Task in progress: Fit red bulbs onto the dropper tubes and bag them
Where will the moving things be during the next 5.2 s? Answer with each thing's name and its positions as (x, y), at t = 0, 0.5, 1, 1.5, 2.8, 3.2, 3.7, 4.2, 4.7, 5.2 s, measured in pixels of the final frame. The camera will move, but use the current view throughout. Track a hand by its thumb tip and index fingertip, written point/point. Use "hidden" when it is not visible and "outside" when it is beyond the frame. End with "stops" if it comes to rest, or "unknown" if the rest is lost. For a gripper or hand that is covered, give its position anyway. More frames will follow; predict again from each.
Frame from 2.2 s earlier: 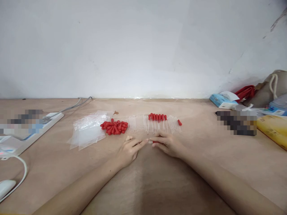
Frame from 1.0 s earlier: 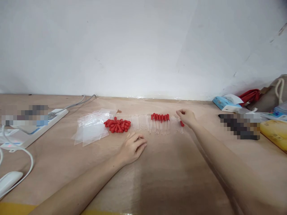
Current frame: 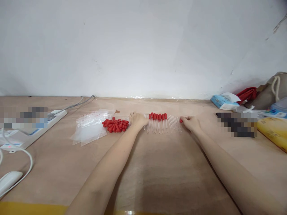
red rubber bulb: (181, 121) (169, 119) (153, 134) (154, 136) (164, 111) (162, 113) stops
clear dropper tube: hidden (145, 129) (145, 136) (147, 137) (164, 122) (162, 123) hidden hidden hidden hidden
bunch of clear dropper tubes: (174, 123) (174, 123) (174, 123) (174, 123) (174, 123) (174, 123) (171, 120) (172, 122) (183, 124) (183, 124)
left hand: (147, 118)/(141, 118) (139, 131)/(141, 131) (138, 137)/(143, 136) (138, 140)/(147, 137) (142, 142)/(146, 139) (142, 143)/(145, 142) (142, 143)/(145, 141) (128, 125)/(126, 123) (122, 122)/(122, 122) (136, 134)/(140, 129)
right hand: (181, 117)/(181, 123) (169, 122)/(169, 117) (155, 137)/(149, 133) (155, 139)/(151, 138) (163, 106)/(163, 108) (164, 111)/(166, 110) (170, 124)/(171, 127) (171, 122)/(173, 128) (160, 131)/(158, 127) (176, 123)/(175, 122)

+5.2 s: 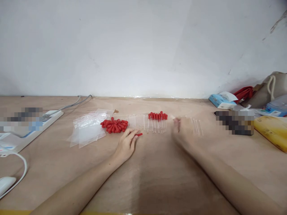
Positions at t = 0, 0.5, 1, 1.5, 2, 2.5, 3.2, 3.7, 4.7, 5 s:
red rubber bulb: (139, 135) (141, 136) (140, 137) (139, 136) (140, 137) (142, 143) (165, 113) (179, 117) stops
clear dropper tube: hidden (194, 116) (181, 120) (162, 127) (148, 137) (148, 142) (172, 118) (182, 125) hidden hidden
bunch of clear dropper tubes: (193, 126) (188, 124) (182, 124) (172, 125) stops
left hand: (136, 135)/(140, 130) (139, 137)/(143, 136) (140, 139)/(142, 138) (139, 138)/(143, 134) (141, 139)/(144, 137) (144, 144)/(146, 144) (133, 130)/(132, 124) (123, 126)/(120, 123) (125, 124)/(123, 123) (127, 124)/(128, 120)
right hand: (176, 123)/(175, 122) (193, 117)/(190, 119) unknown

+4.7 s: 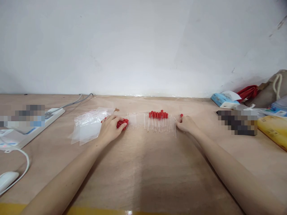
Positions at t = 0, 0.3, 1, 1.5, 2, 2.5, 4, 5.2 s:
red rubber bulb: hidden hidden (125, 115) (142, 140) (141, 136) (143, 139) (146, 131) (178, 116)
clear dropper tube: hidden hidden (184, 123) (180, 113) (150, 136) (150, 140) (155, 132) (179, 124)
left hand: (125, 123)/(123, 121) (127, 122)/(129, 118) (125, 120)/(126, 118) (138, 144)/(147, 139) (143, 138)/(144, 137) (143, 140)/(146, 139) (143, 140)/(144, 131) (135, 131)/(135, 131)
right hand: (177, 122)/(180, 126) (177, 122)/(181, 126) (182, 117)/(185, 122) (180, 114)/(180, 112) (158, 139)/(153, 137) (157, 140)/(152, 140) (160, 133)/(160, 135) (180, 130)/(185, 132)

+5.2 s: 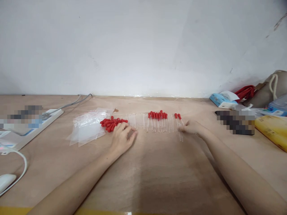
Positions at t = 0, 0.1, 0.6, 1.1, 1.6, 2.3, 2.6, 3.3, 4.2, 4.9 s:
red rubber bulb: hidden hidden hidden hidden hidden (141, 134) (142, 135) (144, 141) (144, 141) (177, 114)
clear dropper tube: hidden hidden (173, 130) (168, 133) (166, 134) (153, 133) (151, 135) (151, 140) (150, 141) (178, 123)
left hand: (135, 132)/(134, 131) (128, 125)/(127, 126) (125, 122)/(124, 124) (122, 120)/(122, 125) (119, 120)/(122, 121) (142, 135)/(140, 133) (143, 136)/(143, 132) (145, 142)/(148, 142) (146, 144)/(149, 140) (143, 143)/(147, 137)
right hand: (180, 130)/(184, 132) (180, 129)/(184, 132) (171, 125)/(176, 127) (165, 127)/(167, 128) (162, 129)/(165, 130) (157, 135)/(155, 135) (156, 137)/(153, 136) (155, 138)/(151, 139) (152, 141)/(150, 143) (178, 117)/(181, 121)

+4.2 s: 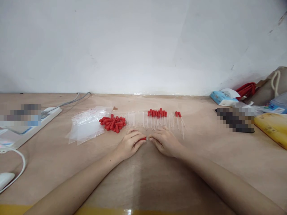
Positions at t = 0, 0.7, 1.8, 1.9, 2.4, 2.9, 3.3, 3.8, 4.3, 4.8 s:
red rubber bulb: (143, 139) (177, 112) stops
clear dropper tube: (149, 139) (177, 121) (180, 121) (180, 121) hidden hidden hidden hidden hidden hidden
red rubber bulb: hidden hidden hidden hidden hidden hidden (117, 115) (139, 131) (140, 135) (141, 141)
clear dropper tube: hidden hidden (184, 132) (184, 133) (184, 123) (182, 116) (165, 118) (150, 131) (148, 135) (149, 140)
left hand: (145, 142)/(148, 138) (143, 141)/(146, 135) (142, 141)/(145, 137) (142, 141)/(145, 137) (124, 121)/(123, 119) (118, 118)/(121, 121) (118, 115)/(122, 114) (141, 134)/(136, 133) (141, 137)/(145, 134) (145, 143)/(146, 141)
right hand: (152, 139)/(150, 141) (178, 115)/(181, 119) (182, 130)/(187, 133) (183, 128)/(187, 131) (183, 119)/(184, 124) (181, 117)/(183, 117) (168, 121)/(167, 121) (155, 133)/(151, 132) (155, 136)/(150, 136) (157, 138)/(152, 139)

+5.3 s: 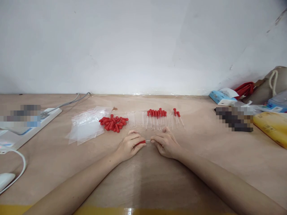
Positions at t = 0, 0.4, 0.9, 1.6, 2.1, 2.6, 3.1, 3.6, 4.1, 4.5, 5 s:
red rubber bulb: (142, 142) (149, 125) (178, 112) stops
clear dropper tube: (149, 141) (159, 127) (180, 121) hidden hidden hidden (182, 121) stops
red rubber bulb: hidden hidden hidden hidden hidden (124, 113) (139, 133) (139, 135) (141, 141) (141, 143) (147, 130)
clear dropper tube: hidden hidden hidden hidden (171, 118) (168, 120) (150, 131) (148, 135) (148, 140) (148, 142) (157, 132)
left hand: (145, 144)/(147, 143) (141, 140)/(144, 129) (140, 141)/(145, 134) (139, 135)/(139, 132) (128, 119)/(127, 117) (125, 113)/(125, 115) (142, 135)/(137, 136) (142, 137)/(143, 134) (144, 143)/(146, 143) (145, 144)/(146, 144) (143, 140)/(144, 130)
right hand: (154, 141)/(151, 142) (162, 127)/(162, 131) (179, 118)/(180, 118) (171, 122)/(174, 125) (171, 120)/(173, 123) (170, 122)/(171, 124) (157, 135)/(152, 132) (155, 138)/(150, 137) (156, 138)/(153, 140) (152, 141)/(151, 144) (161, 130)/(161, 135)

